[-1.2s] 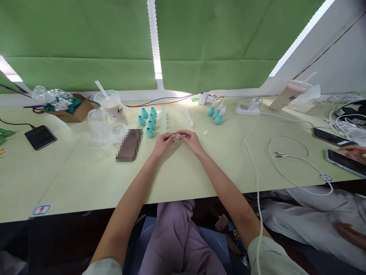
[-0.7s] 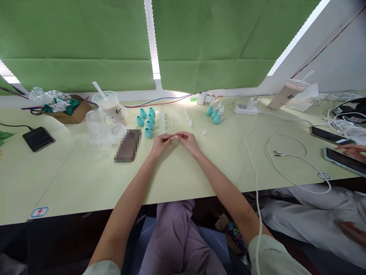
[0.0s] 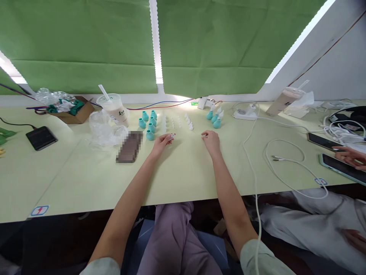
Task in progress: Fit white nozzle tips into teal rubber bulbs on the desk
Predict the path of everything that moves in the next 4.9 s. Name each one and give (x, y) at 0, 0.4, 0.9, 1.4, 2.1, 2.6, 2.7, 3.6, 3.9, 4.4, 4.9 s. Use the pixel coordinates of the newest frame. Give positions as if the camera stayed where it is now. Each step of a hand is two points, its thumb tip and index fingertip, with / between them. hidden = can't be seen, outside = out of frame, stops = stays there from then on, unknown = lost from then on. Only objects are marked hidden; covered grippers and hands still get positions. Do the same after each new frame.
white nozzle tip: (204, 135) (179, 138) (178, 141) (177, 143) (180, 141) (178, 141) stops
left hand: (170, 135)/(174, 136) (174, 139)/(177, 139) (178, 143)/(178, 140) (177, 144)/(177, 144) (179, 143)/(179, 142) (176, 143)/(175, 140) (176, 143)/(175, 143) (176, 142)/(174, 145) (177, 142)/(176, 143) (176, 141)/(175, 136) (175, 140)/(174, 136)
right hand: (204, 137)/(201, 135) (180, 138)/(181, 136) (179, 140)/(179, 138) (177, 142)/(177, 140) (179, 141)/(179, 138) (178, 141)/(177, 140) (178, 141)/(177, 140) (177, 140)/(175, 139) (178, 140)/(176, 139) (180, 137)/(178, 137) (180, 137)/(178, 137)

